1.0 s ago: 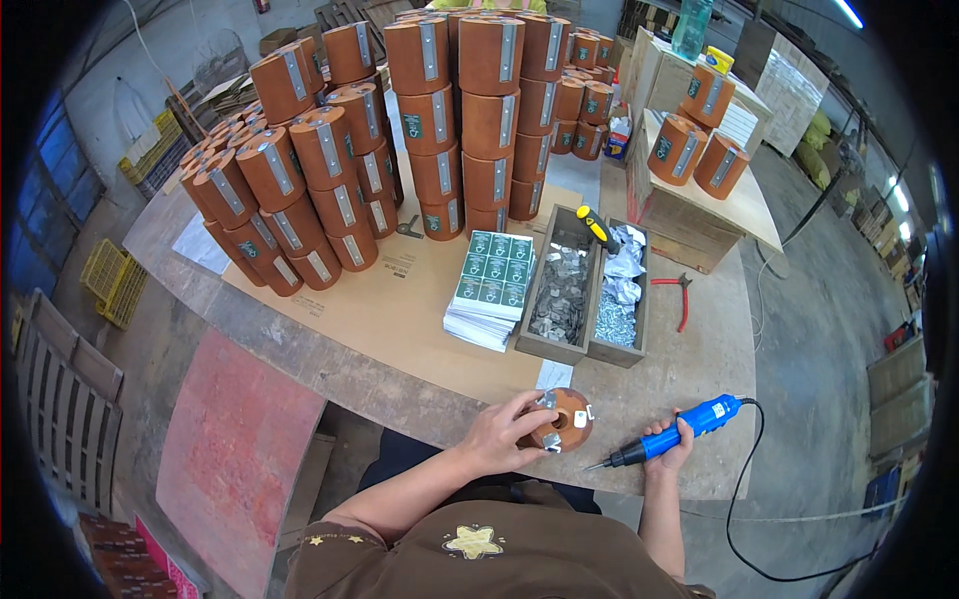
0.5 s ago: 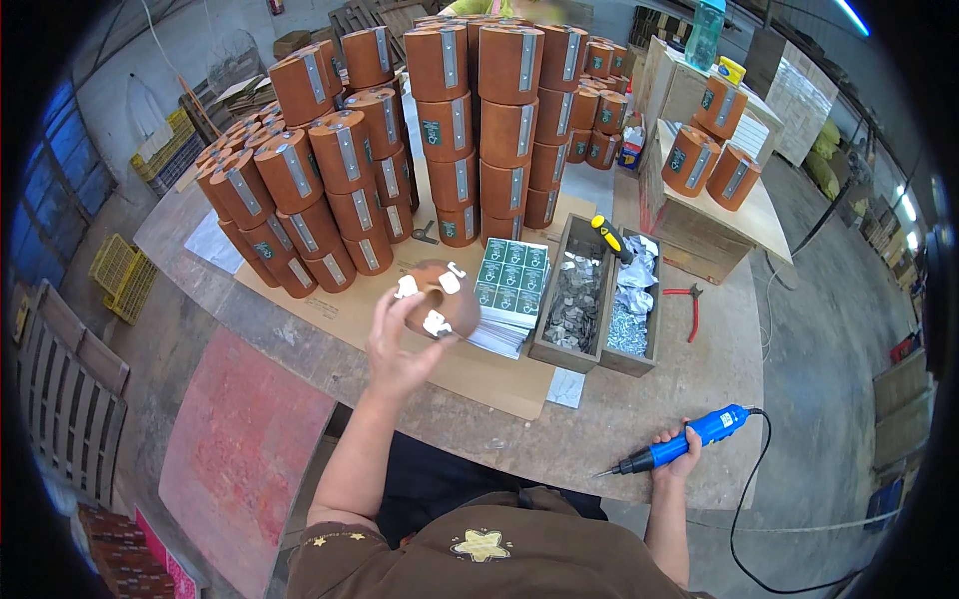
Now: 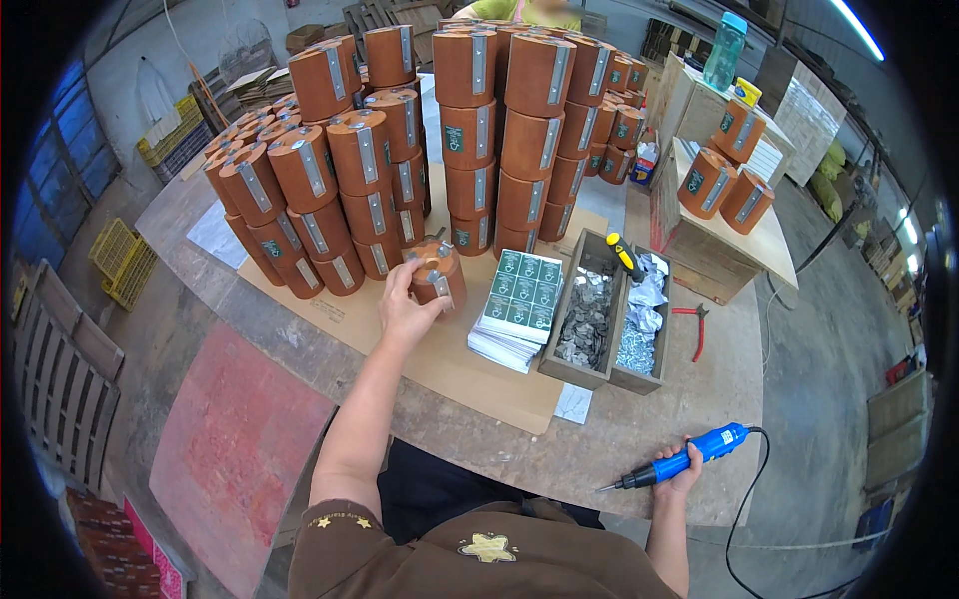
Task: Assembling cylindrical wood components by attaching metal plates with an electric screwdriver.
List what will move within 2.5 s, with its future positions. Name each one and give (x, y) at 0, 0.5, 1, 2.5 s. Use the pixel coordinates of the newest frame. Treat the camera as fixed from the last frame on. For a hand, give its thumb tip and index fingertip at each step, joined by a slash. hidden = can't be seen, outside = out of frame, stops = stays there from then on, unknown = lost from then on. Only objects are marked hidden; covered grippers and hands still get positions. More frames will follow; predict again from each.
brown wooden cylinder with metal plates: (435, 274) (457, 254) (316, 154) (303, 91)
left hand: (446, 301)/(422, 262) (462, 284)/(443, 245) (343, 210)/(294, 152) (423, 156)/(387, 88)

